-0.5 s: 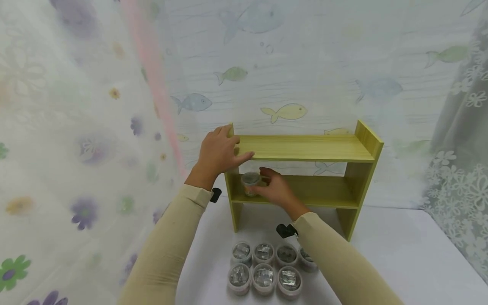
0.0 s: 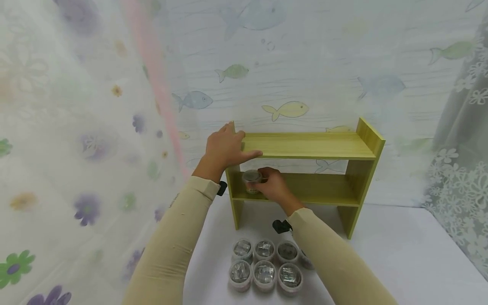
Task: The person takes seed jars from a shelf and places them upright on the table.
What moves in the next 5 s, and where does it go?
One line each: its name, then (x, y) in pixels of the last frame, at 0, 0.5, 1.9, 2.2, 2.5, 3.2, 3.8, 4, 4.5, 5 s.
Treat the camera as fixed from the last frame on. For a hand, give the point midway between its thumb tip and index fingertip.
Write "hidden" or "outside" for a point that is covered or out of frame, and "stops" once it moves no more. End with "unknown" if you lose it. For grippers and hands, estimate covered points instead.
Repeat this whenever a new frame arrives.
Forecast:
small round seed jar with clear lid: (252, 180) (255, 180) (268, 188) (271, 189) (275, 192) (287, 204) (298, 224) (302, 230) (313, 248) (320, 263)
left hand: (250, 145) (249, 148) (247, 155) stops
right hand: (249, 179) (251, 177) (266, 183) (269, 185) (273, 188) (284, 202) (296, 221) (300, 227) (311, 245) (318, 258)

